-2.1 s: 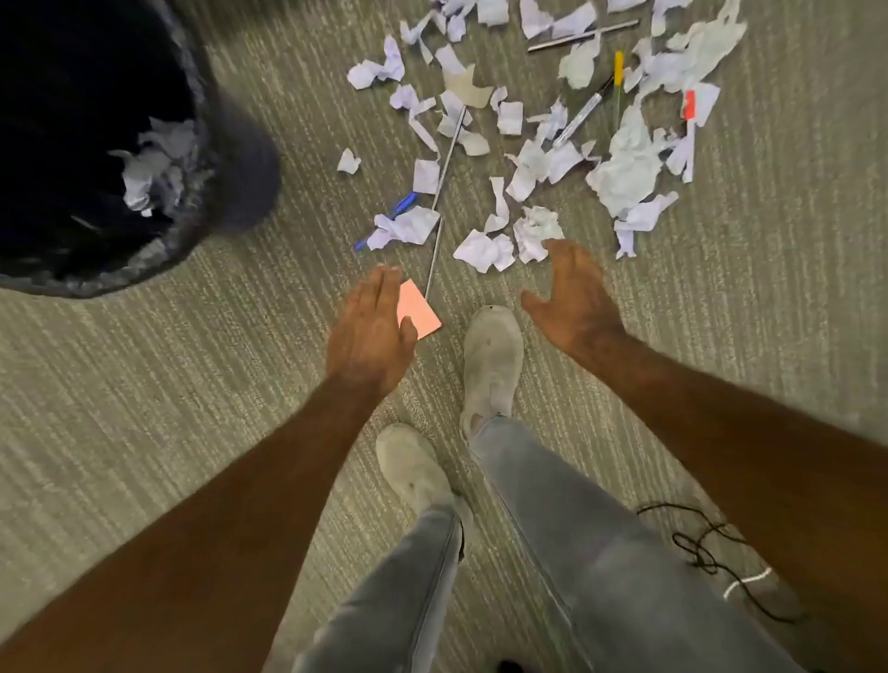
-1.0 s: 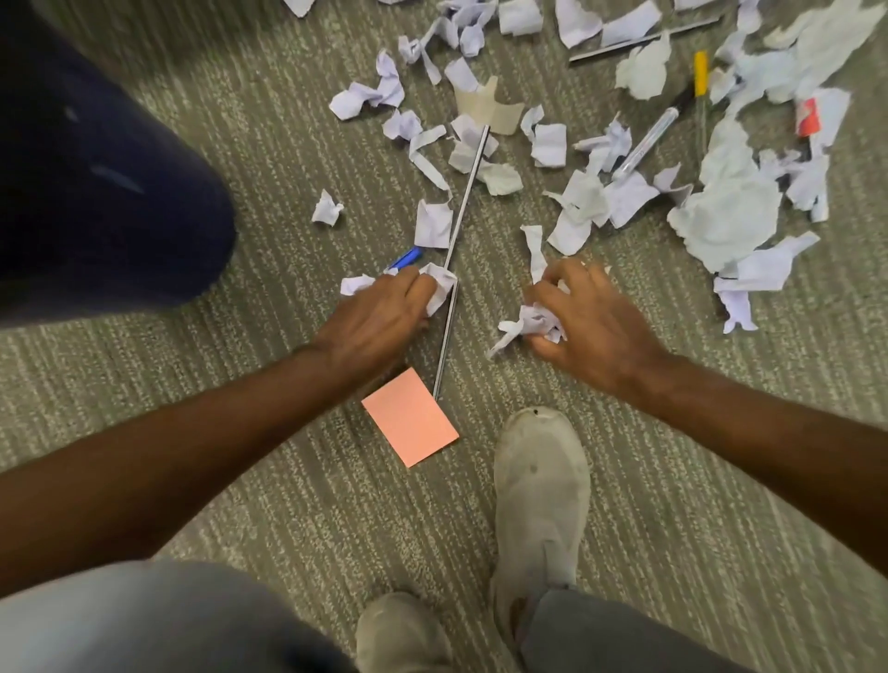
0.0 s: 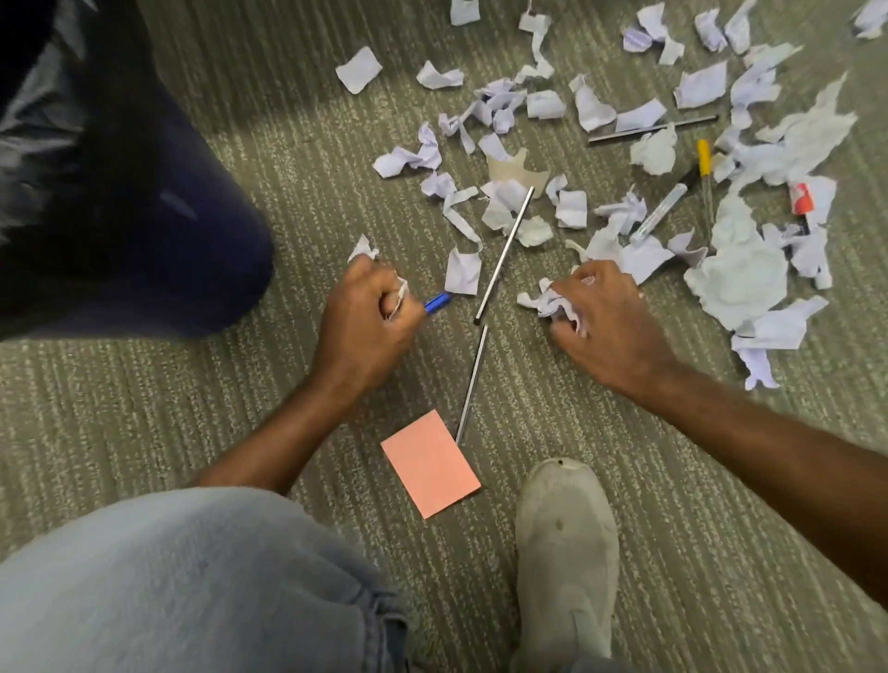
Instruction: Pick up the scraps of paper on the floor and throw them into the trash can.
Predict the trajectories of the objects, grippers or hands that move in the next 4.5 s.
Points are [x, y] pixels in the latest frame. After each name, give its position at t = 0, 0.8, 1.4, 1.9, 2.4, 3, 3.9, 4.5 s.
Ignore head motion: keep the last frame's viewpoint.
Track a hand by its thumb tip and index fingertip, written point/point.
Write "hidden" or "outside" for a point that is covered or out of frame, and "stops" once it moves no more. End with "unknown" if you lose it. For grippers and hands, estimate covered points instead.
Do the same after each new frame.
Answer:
bunch of white paper scraps: [395, 296] [387, 288] [379, 260] [268, 152] outside hidden hidden hidden
bunch of white paper scraps: [554, 303] [495, 262] [458, 298] [398, 45] outside hidden hidden hidden
bunch of white paper scraps: hidden hidden hidden hidden [213, 230] [213, 230] [394, 249] [457, 208]
bunch of white paper scraps: hidden hidden hidden [592, 257] [592, 257] [592, 257] [592, 257] [572, 226]
blue ballpoint pen: [416, 314] [405, 308] [404, 333] stops
left hand: [399, 304]/[384, 317] [390, 299]/[384, 287] [388, 275]/[382, 266] [345, 180]/[313, 194] outside outside [376, 249]/[386, 244] [450, 209]/[452, 200]
right hand: [548, 322]/[554, 289] [495, 284]/[477, 229] [456, 282]/[445, 260] [386, 80]/[391, 65] outside outside [543, 287]/[608, 232] [557, 241]/[557, 234]

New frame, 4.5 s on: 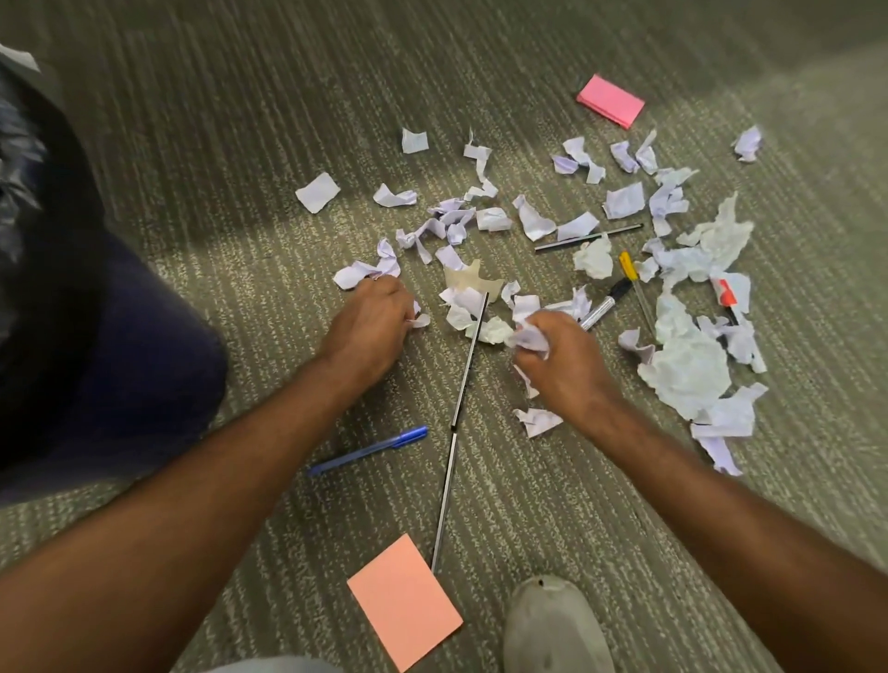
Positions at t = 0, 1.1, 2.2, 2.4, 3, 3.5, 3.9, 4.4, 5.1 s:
bunch of white paper scraps: [418, 316] [398, 268] [428, 283] [414, 259] [445, 246] [459, 214] [479, 241] [358, 92] outside
bunch of white paper scraps: [530, 341] [517, 304] [551, 387] [535, 337] [553, 294] [569, 309] [571, 296] [499, 69] outside
long white paper strip: [18, 58] [18, 58] [18, 58] [18, 58] [18, 58] [18, 58] [18, 58] [18, 58] outside
left hand: [410, 320]/[411, 310] [376, 301]/[402, 267] [430, 287]/[414, 265] [392, 270]/[401, 244] [402, 261]/[435, 231] [469, 225]/[449, 190] [485, 252]/[477, 221] [369, 117]/[372, 115] outside
right hand: [517, 348]/[516, 343] [520, 319]/[523, 296] [528, 396]/[540, 387] [521, 345]/[512, 324] [546, 293]/[545, 280] [552, 311]/[578, 305] [551, 290]/[565, 282] [455, 78]/[496, 89] outside

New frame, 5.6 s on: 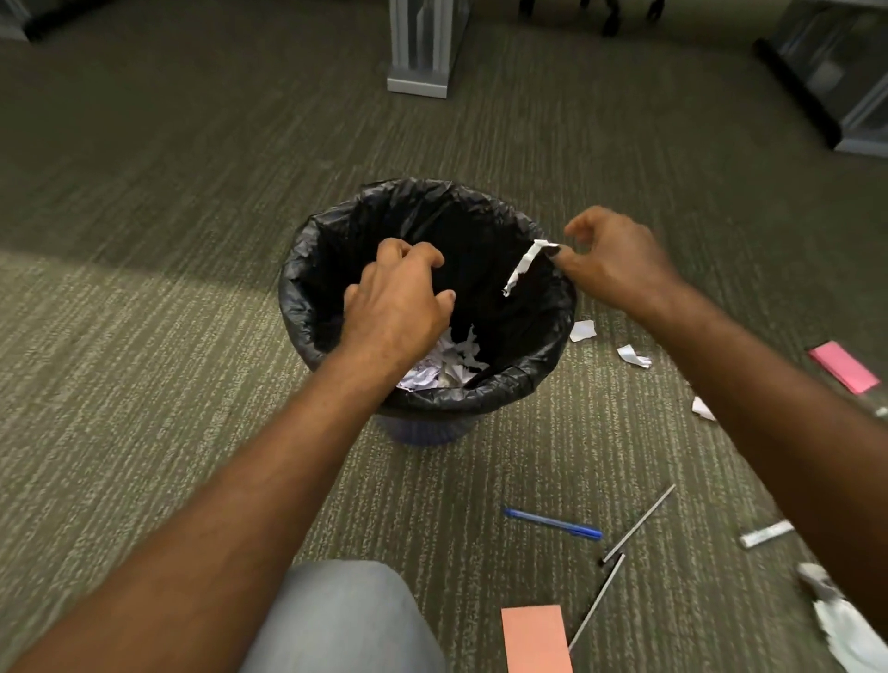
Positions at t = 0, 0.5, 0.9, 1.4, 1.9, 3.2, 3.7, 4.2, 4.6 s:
long white paper strip: [529, 260] [490, 325] hidden hidden hidden hidden hidden hidden hidden
bunch of white paper scraps: [634, 357] [634, 357] [634, 357] [641, 359] [648, 362] [581, 324] [666, 329] [733, 414] [800, 499]
bunch of white paper scraps and tissue: [747, 425] [747, 425] [747, 425] [747, 425] [743, 416] [720, 388] [755, 413] [782, 445] [835, 481]
left hand: [453, 286]/[436, 246] [465, 265]/[451, 234] [633, 260]/[620, 227] [711, 374]/[705, 348] [646, 374]/[656, 349] [591, 341]/[592, 322] [647, 342]/[673, 322] [720, 377]/[719, 390] [816, 499]/[790, 481]
right hand: [560, 250]/[567, 236] [505, 239]/[496, 225] [703, 293]/[693, 293] [816, 433]/[805, 424] [736, 421]/[744, 392] [719, 391]/[725, 384] [772, 418]/[758, 418] [780, 437]/[809, 447] [850, 464]/[855, 485]

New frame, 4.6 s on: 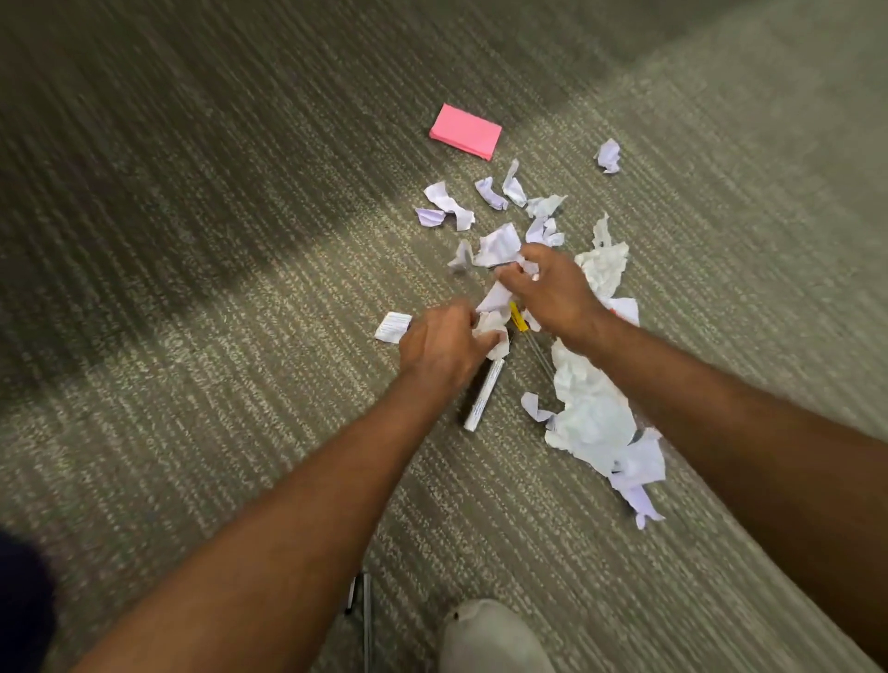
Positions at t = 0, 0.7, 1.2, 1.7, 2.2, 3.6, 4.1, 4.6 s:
bunch of white paper scraps: [490, 330] [427, 326] [413, 347] [428, 341] [536, 433] [419, 339] hidden hidden
bunch of white paper scraps and tissue: [505, 287] [594, 401] [573, 408] [654, 443] [630, 463] [524, 304] hidden hidden
left hand: [497, 328]/[472, 319] [401, 333]/[421, 283] [382, 354]/[396, 314] [412, 349]/[431, 325] [505, 428]/[535, 407] [385, 341]/[418, 331] unknown
right hand: [502, 268]/[517, 285] [624, 397]/[602, 384] [569, 436]/[576, 420] [685, 449]/[675, 410] [616, 494]/[639, 448] [524, 347]/[504, 314] unknown

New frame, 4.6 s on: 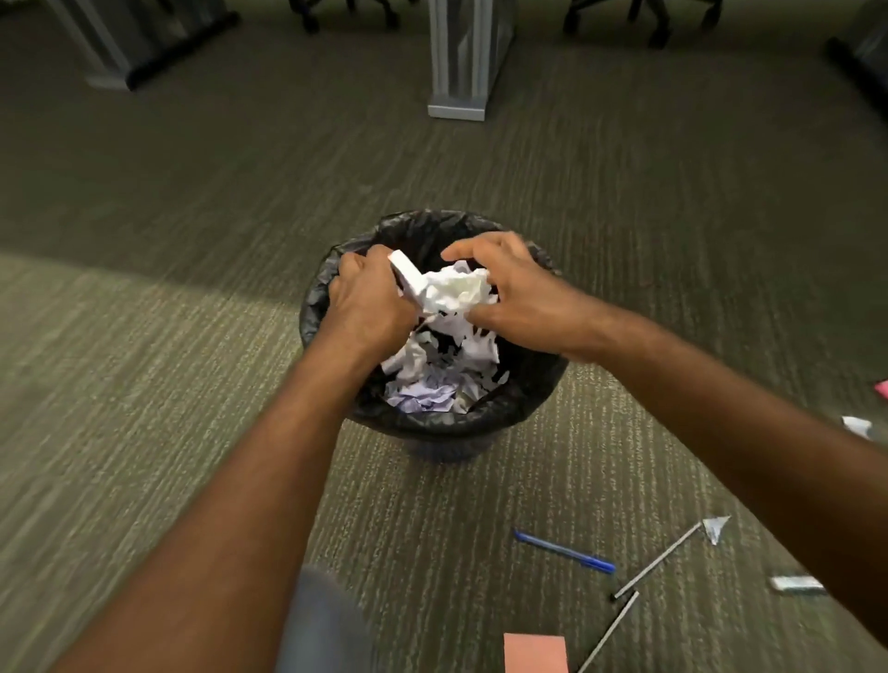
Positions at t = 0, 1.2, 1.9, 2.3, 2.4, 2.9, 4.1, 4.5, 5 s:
bunch of white paper scraps: outside outside outside outside outside outside [880, 474] outside outside
left hand: [406, 300]/[396, 263] [749, 537]/[762, 512] [811, 506]/[850, 513] outside outside outside outside outside outside
right hand: [469, 310]/[440, 256] outside outside outside outside outside outside outside outside

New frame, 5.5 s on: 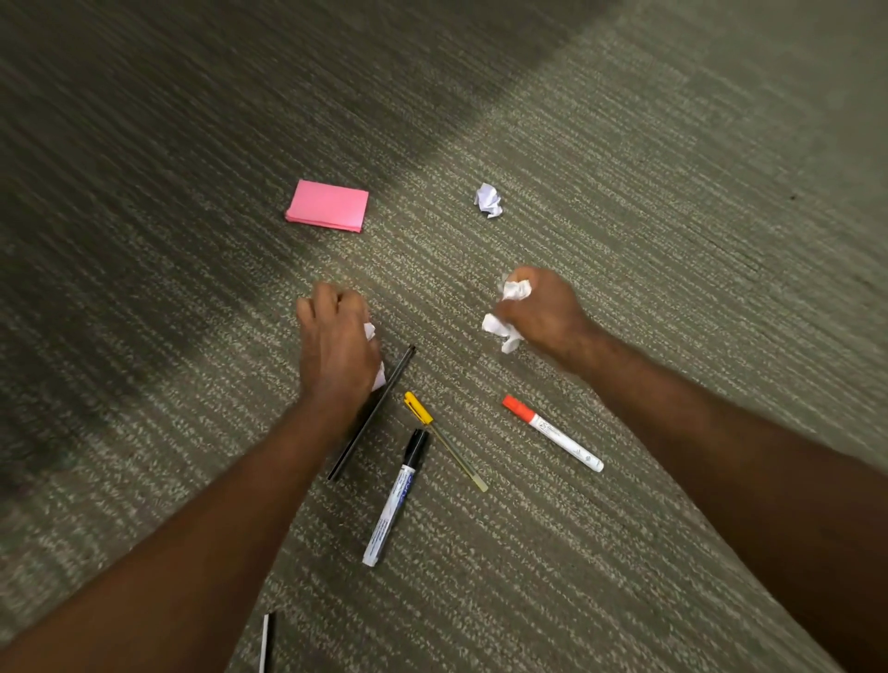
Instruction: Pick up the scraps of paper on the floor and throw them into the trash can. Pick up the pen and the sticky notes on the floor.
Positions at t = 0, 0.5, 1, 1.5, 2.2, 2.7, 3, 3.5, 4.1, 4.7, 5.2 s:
bunch of white paper scraps: [373, 350] [369, 368] [370, 369] [378, 420] [171, 537] hidden hidden hidden hidden hidden hidden
bunch of white paper scraps and tissue: [508, 309] [488, 236] [470, 266] [491, 332] [359, 450] hidden hidden hidden hidden hidden hidden
left hand: [370, 338]/[360, 314] [352, 346]/[371, 346] [356, 329]/[369, 340] [399, 436]/[375, 409] [158, 558]/[211, 557] unknown
right hand: [499, 308]/[503, 295] [492, 240]/[473, 193] [461, 266]/[462, 258] [472, 330]/[476, 316] [304, 442]/[292, 438] unknown

